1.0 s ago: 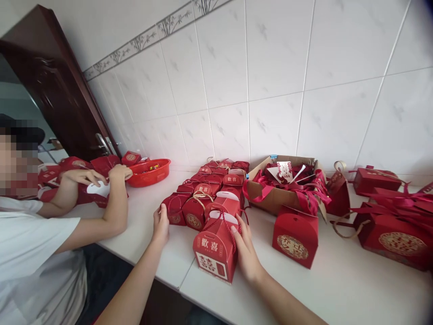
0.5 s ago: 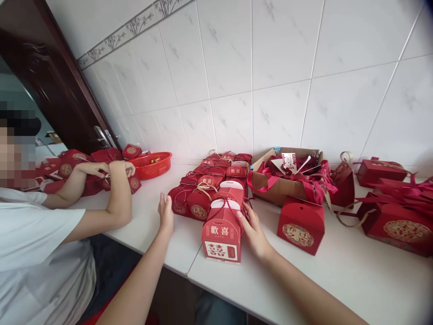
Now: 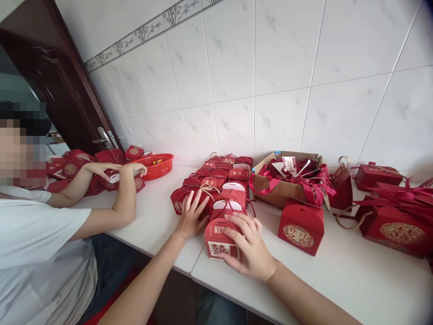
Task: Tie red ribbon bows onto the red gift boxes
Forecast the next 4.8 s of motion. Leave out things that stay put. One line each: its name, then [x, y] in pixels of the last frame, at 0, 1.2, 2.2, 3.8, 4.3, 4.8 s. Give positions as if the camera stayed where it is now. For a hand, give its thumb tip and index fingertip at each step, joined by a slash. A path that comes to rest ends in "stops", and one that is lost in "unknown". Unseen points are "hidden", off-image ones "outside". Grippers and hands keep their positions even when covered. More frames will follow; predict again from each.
small red gift box with gold emblem: [301, 227] [301, 227] [301, 227] [309, 225] [308, 226] [281, 228]
red satin ribbon: hidden hidden [310, 183] [380, 158] [403, 195] [369, 226]
large red gift box with rope handle: [225, 230] [230, 221] stops
left hand: [206, 214]/[208, 197] [205, 205]/[205, 191] [261, 211]/[260, 201] [301, 228]/[304, 213] [310, 232]/[292, 208] [299, 233]/[266, 204]
right hand: [223, 254]/[222, 229] [318, 164]/[316, 166] [306, 188]/[307, 191] outside [402, 130]/[383, 125] [322, 198]/[334, 206]

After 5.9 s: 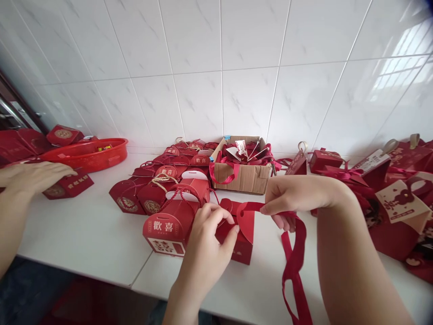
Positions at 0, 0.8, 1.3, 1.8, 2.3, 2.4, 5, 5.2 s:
small red gift box with gold emblem: [238, 233] [241, 235] [239, 236] [235, 233] [234, 234] [236, 235] [249, 231] [248, 231]
red satin ribbon: [296, 248] [292, 251] [258, 259] [256, 247] [284, 176] [285, 190] [272, 229] [273, 229]
left hand: [231, 225]/[232, 227] [235, 219]/[239, 216] [230, 212]/[235, 210] [221, 210]/[221, 202] [224, 214]/[223, 209] [218, 208]/[218, 203] [235, 210]/[231, 212] [230, 213]/[225, 224]
right hand: [270, 217]/[283, 238] [262, 220]/[282, 236] [250, 209]/[246, 205] [235, 194]/[238, 198] [332, 114]/[325, 123] [304, 132]/[301, 148] [266, 203]/[264, 214] [266, 208]/[273, 231]

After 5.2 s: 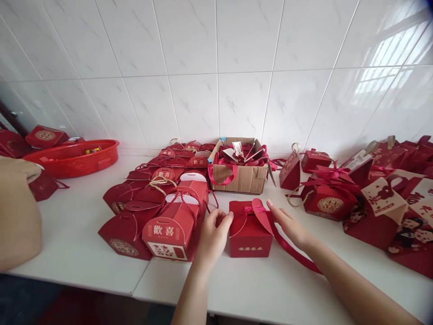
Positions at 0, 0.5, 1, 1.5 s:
red satin ribbon: [273, 227] [263, 215] [261, 216] [260, 217]
left hand: [231, 213]/[226, 225] [226, 224]/[221, 229] stops
right hand: [265, 207]/[271, 229] [266, 211]/[280, 220] [269, 214]/[285, 216] [269, 215]/[286, 217]

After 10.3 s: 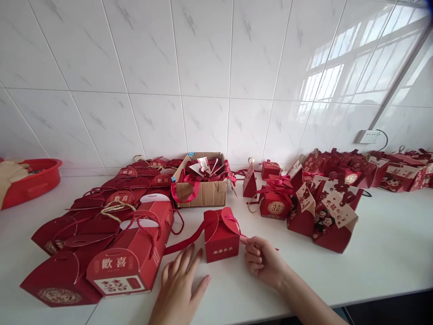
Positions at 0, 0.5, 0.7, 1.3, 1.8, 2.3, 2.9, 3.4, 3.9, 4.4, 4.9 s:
small red gift box with gold emblem: [221, 236] [221, 236] [221, 236] [221, 236] [221, 236] [215, 227] [220, 207] [217, 203] [221, 205] [224, 203] [224, 203]
red satin ribbon: [230, 223] [235, 219] [232, 216] [226, 219] [236, 211] [233, 196] [236, 185] [236, 181] [236, 180] [241, 178] [241, 174]
left hand: [203, 276]/[201, 253] [203, 276]/[202, 252] [205, 273]/[204, 250] [185, 228]/[188, 219] [199, 173]/[203, 178] [215, 164]/[218, 173] [224, 152]/[225, 156] [226, 152]/[223, 152] [233, 156]/[231, 157] [221, 146]/[217, 146] [225, 148]/[221, 148]
right hand: [248, 241]/[242, 238] [250, 234]/[246, 224] [257, 228]/[254, 221] [257, 218]/[259, 222] [270, 188]/[271, 193] [243, 162]/[246, 176] [243, 157]/[237, 153] [245, 154]/[244, 147] [240, 156]/[239, 158] [247, 151]/[248, 152] [248, 151]/[248, 149]

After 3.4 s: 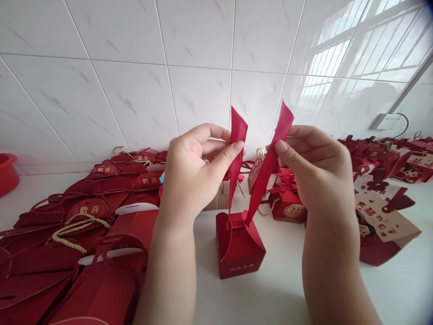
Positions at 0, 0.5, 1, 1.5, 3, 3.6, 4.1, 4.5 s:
red satin ribbon: [259, 190] [257, 188] [264, 183] [265, 178] [255, 162] [252, 170] [251, 175] [249, 174]
left hand: [248, 143]/[241, 143] [259, 150]/[254, 150] [238, 131]/[229, 130] [245, 135]/[237, 135] [267, 154]/[257, 153] [250, 169]/[251, 189] [252, 171]/[252, 181] [250, 189]/[243, 195]
right hand: [279, 145]/[279, 133] [273, 150]/[269, 153] [285, 139]/[286, 141] [284, 139]/[285, 136] [264, 159]/[253, 159] [264, 162]/[254, 170] [254, 174]/[241, 178] [256, 169]/[243, 169]

